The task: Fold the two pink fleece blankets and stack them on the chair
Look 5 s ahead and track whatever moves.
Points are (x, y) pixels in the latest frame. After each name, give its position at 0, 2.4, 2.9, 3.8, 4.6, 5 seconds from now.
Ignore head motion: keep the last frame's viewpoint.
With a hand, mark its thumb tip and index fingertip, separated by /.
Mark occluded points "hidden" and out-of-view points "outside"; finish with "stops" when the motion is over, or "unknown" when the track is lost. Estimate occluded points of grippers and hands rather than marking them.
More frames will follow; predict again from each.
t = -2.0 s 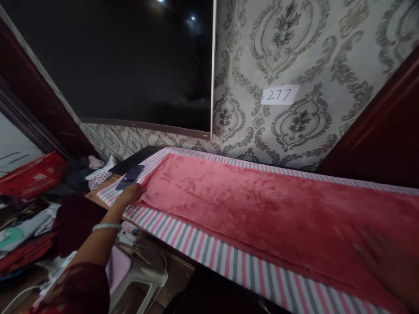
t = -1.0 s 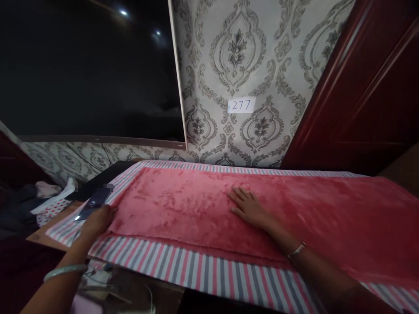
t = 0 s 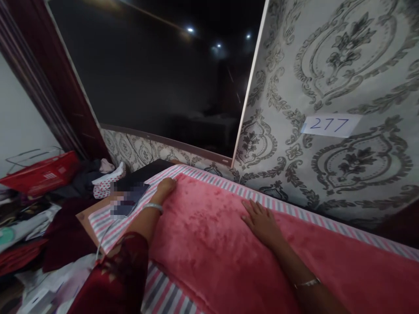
pink fleece blanket: (311, 266) outside outside outside outside outside
left hand: (177, 184)/(173, 181) (267, 264)/(271, 247) (312, 275)/(306, 251) unknown
right hand: (242, 216)/(243, 202) (261, 227)/(264, 231) (311, 251)/(311, 247) (326, 260)/(321, 245) outside/(339, 270) outside/(345, 266)

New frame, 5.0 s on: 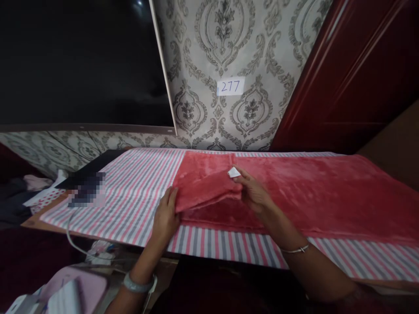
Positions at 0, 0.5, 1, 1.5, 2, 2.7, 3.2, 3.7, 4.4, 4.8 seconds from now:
pink fleece blanket: (275, 190) (274, 190) (270, 187) (265, 191) (267, 192) (264, 185) (266, 188) (262, 187) (257, 180) (240, 182)
left hand: (175, 211)/(176, 188) (168, 217)/(168, 195) (168, 215)/(167, 195) (169, 180)/(166, 177) unknown
right hand: (234, 181)/(231, 167) (237, 203)/(234, 185) (230, 158)/(235, 151) (232, 160)/(236, 153) (234, 163)/(235, 153) (230, 163)/(230, 153) (230, 165)/(231, 155) (215, 163)/(214, 152) (204, 160)/(206, 159) (203, 150)/(206, 149)

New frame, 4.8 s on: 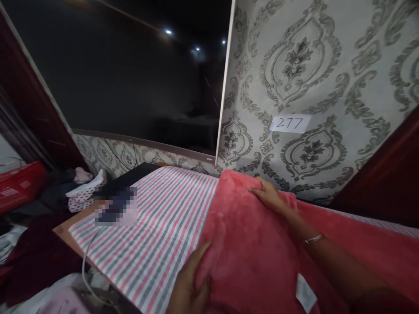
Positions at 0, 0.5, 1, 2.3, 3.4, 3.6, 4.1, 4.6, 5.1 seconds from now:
pink fleece blanket: (311, 257) (262, 246) (271, 254) (280, 258) (279, 253) stops
left hand: (203, 273)/(206, 244) (137, 228)/(134, 214) (201, 280)/(202, 250) (192, 272)/(202, 257) (207, 249)/(210, 226) (207, 251)/(208, 228) (206, 255)/(208, 235) (187, 199)/(183, 188) (184, 197)/(182, 188)
right hand: (249, 188)/(251, 186) (196, 187)/(196, 175) (221, 187)/(223, 190) (219, 189)/(225, 183) (215, 201)/(217, 190) (215, 202)/(219, 190) (200, 211)/(206, 196) stops

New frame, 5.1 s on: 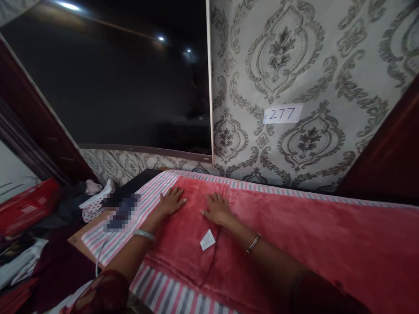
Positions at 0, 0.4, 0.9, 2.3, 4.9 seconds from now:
pink fleece blanket: (275, 244) (275, 244) (275, 244) (275, 244) (283, 224)
left hand: (186, 198)/(183, 189) (192, 186)/(191, 179) (192, 187)/(190, 180) (220, 255)/(213, 238) (391, 271)/(389, 247)
right hand: (200, 209)/(205, 194) (199, 199)/(208, 186) (201, 198)/(209, 186) (291, 283)/(280, 253) outside

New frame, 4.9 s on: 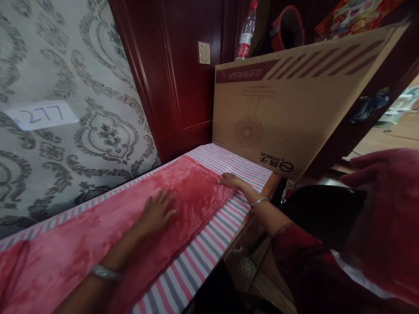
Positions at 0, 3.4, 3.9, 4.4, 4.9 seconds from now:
pink fleece blanket: (121, 235) outside outside outside outside
left hand: (172, 211)/(172, 195) (73, 255)/(56, 239) (62, 306)/(37, 277) outside/(25, 292) (30, 297)/(28, 265)
right hand: (217, 181)/(219, 180) outside (175, 265)/(169, 238) (176, 260)/(161, 237) (175, 279)/(162, 274)

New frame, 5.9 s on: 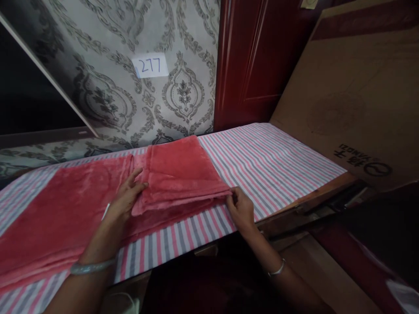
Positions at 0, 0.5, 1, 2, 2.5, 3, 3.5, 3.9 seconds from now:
pink fleece blanket: (128, 195) (132, 192) (127, 194) (138, 183) (132, 197) (129, 201) (126, 198) (129, 194)
left hand: (150, 184)/(144, 168) (152, 191)/(145, 175) (151, 193)/(143, 177) (195, 140)/(192, 142) (194, 140)/(191, 141) (163, 149)/(160, 146) (158, 150)/(155, 148) (177, 199)/(174, 202)
right hand: (229, 195)/(227, 193) (229, 194)/(226, 191) (224, 197)/(223, 182) (223, 209)/(213, 186) unknown

